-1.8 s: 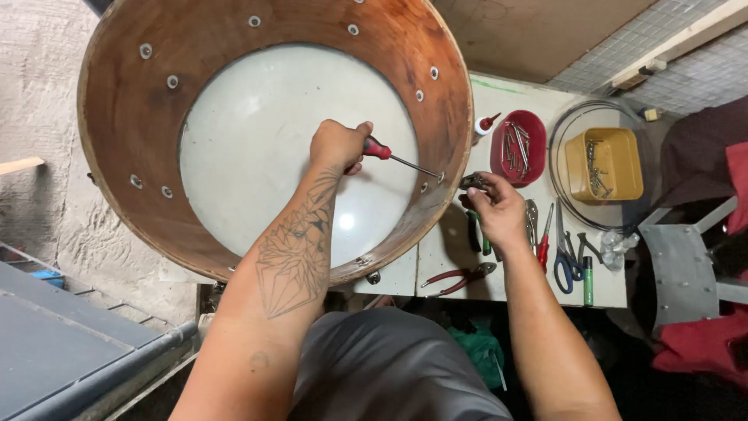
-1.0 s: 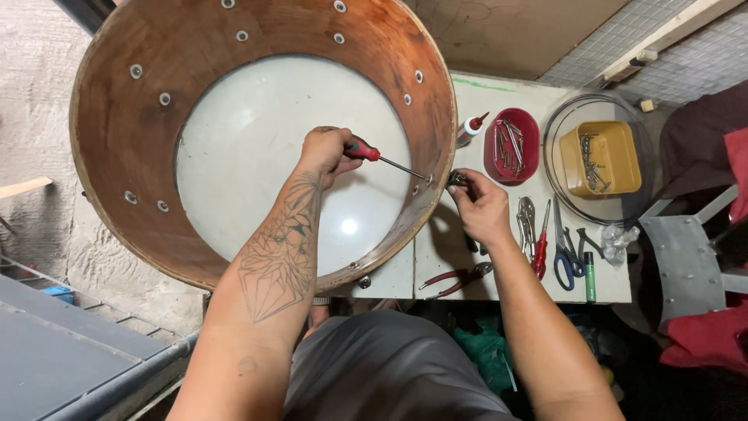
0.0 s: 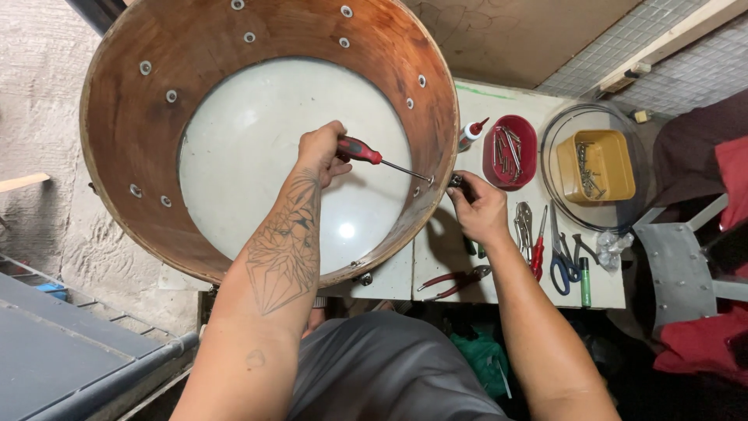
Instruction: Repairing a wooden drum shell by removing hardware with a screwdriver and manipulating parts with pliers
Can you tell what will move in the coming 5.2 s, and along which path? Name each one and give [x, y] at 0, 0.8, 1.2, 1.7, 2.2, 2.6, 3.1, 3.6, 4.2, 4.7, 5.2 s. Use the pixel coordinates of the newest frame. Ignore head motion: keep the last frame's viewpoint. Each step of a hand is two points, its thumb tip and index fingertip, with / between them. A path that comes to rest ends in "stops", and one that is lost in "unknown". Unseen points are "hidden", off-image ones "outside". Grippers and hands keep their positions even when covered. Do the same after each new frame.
left hand: [345, 132]/[343, 139] [350, 139]/[339, 126] [352, 127]/[330, 123] [350, 128]/[333, 124] [355, 127]/[341, 132] [346, 112]/[341, 126] [341, 114]/[344, 131] [347, 122]/[347, 149] [358, 128]/[344, 132] [347, 116]/[344, 132] [347, 127]/[341, 144]

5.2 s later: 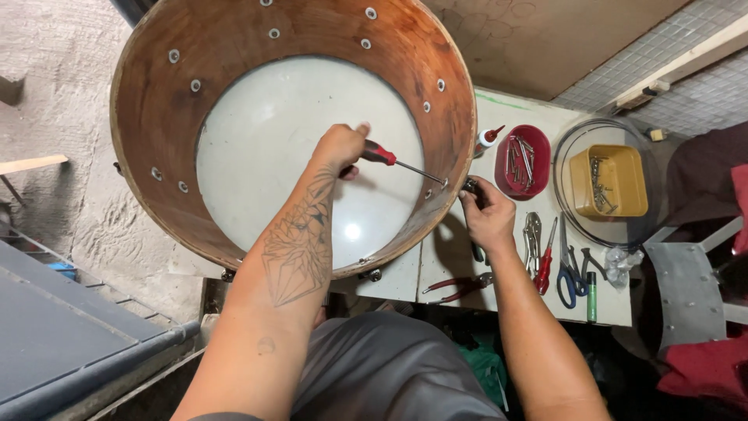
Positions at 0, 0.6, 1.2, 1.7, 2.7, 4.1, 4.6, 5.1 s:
left hand: [367, 126]/[359, 142] [364, 121]/[358, 140] [366, 129]/[360, 144] [367, 147]/[360, 120] [373, 136]/[350, 125] [369, 135]/[364, 127] [367, 144]/[365, 122] [369, 144]/[346, 123]

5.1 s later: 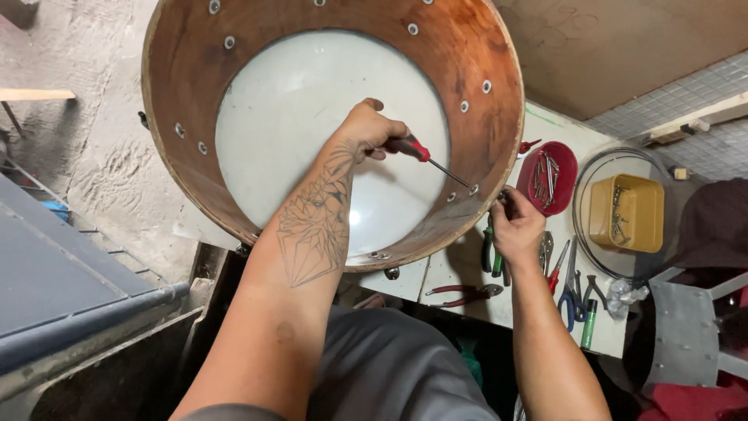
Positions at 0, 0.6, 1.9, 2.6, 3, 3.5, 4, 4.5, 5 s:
left hand: [406, 137]/[383, 111] [409, 119]/[399, 135] [410, 125]/[389, 115] [416, 119]/[386, 102] [402, 114]/[390, 135] [406, 111]/[396, 131] [409, 120]/[401, 106] [410, 137]/[392, 105] [412, 126]/[389, 111]

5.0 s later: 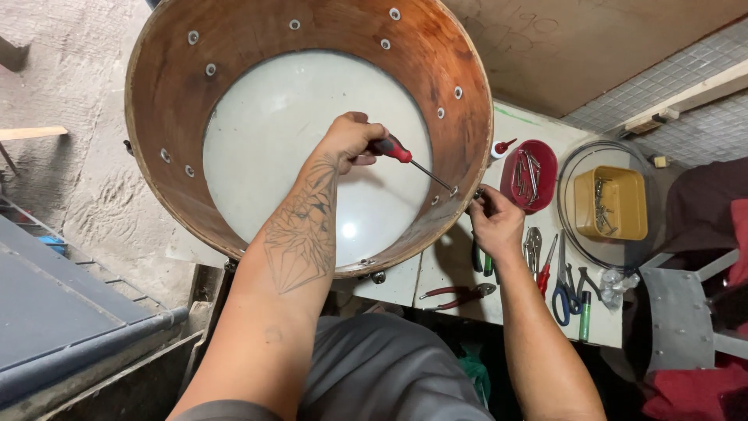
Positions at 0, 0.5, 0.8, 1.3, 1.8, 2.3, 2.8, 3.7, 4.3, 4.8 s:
left hand: [388, 135]/[366, 123] [384, 133]/[377, 144] [389, 135]/[381, 143] [386, 142]/[368, 118] [383, 140]/[378, 151] [385, 144]/[377, 148] [381, 130]/[371, 138] [388, 140]/[376, 149] [385, 136]/[374, 140] [382, 135]/[375, 154]
right hand: [471, 200]/[477, 185] [473, 201]/[477, 185] [471, 202]/[476, 186] [473, 201]/[474, 186] [470, 203]/[473, 186] [472, 201]/[475, 185] [470, 204]/[475, 185] [472, 196]/[469, 163] stops

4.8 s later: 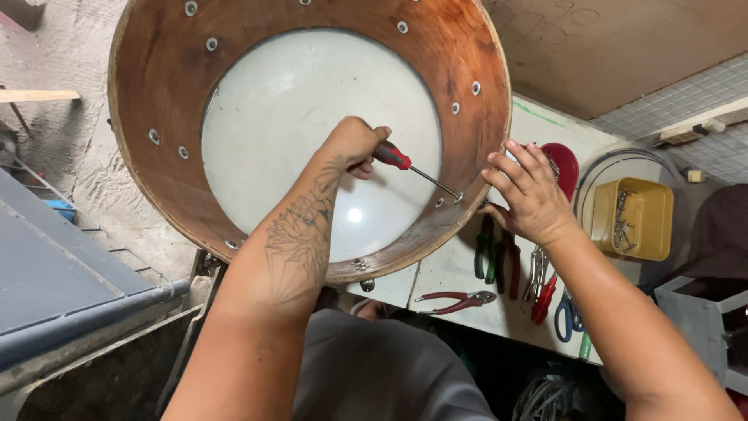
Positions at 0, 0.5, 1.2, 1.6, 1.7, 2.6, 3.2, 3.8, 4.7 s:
red and black screwdriver: [403, 163] [404, 162] [406, 159] [402, 164] [400, 166] [397, 171] [400, 164] [402, 169] [560, 251]
left hand: [390, 130]/[382, 150] [393, 124]/[383, 137] [393, 136]/[385, 127] [386, 125]/[374, 143] [378, 136]/[372, 153] [394, 156]/[376, 172] [393, 173]/[388, 154] [401, 169]/[388, 167] [539, 272]/[551, 247]
right hand: [477, 205]/[481, 171] [478, 205]/[483, 171] [477, 206]/[483, 171] [476, 206]/[483, 170] [477, 206]/[482, 170] [480, 203]/[484, 171] [478, 205]/[480, 170] [481, 205]/[481, 173] [576, 259]/[586, 253]

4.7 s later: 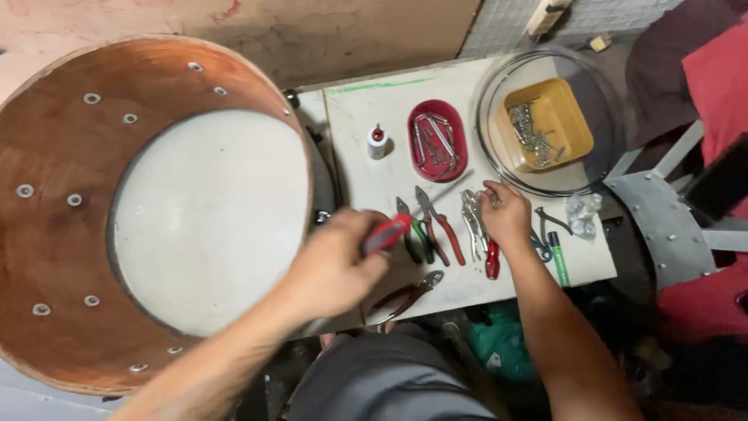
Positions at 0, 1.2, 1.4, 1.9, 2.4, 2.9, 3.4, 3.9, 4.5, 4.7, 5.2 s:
red and black screwdriver: [397, 227] [446, 223] stops
red-handled slip-joint pliers: [409, 296] [405, 286] [405, 287] [383, 289] [375, 254] [376, 261] [377, 268] [377, 268] hidden hidden hidden
L-shaped metal socket wrench: hidden hidden hidden hidden hidden [436, 163] [302, 184] [274, 245] [295, 220] [294, 220] [297, 233]
left hand: [379, 262]/[389, 226] [399, 282]/[385, 268] [395, 309]/[391, 283] [387, 316]/[369, 295] [389, 275]/[367, 267] [409, 260]/[402, 232] [304, 209]/[295, 182] [282, 216]/[287, 229] [301, 211]/[299, 223] [291, 215]/[295, 224] [297, 213]/[301, 215]
right hand: [478, 194]/[483, 184] [468, 203]/[467, 194] [445, 187]/[444, 180] [421, 159]/[400, 154] [409, 158]/[404, 152] [437, 169]/[443, 157] [311, 180]/[313, 189] [282, 257]/[329, 205] [285, 280]/[335, 209] [279, 277]/[329, 211] [281, 276]/[327, 212]

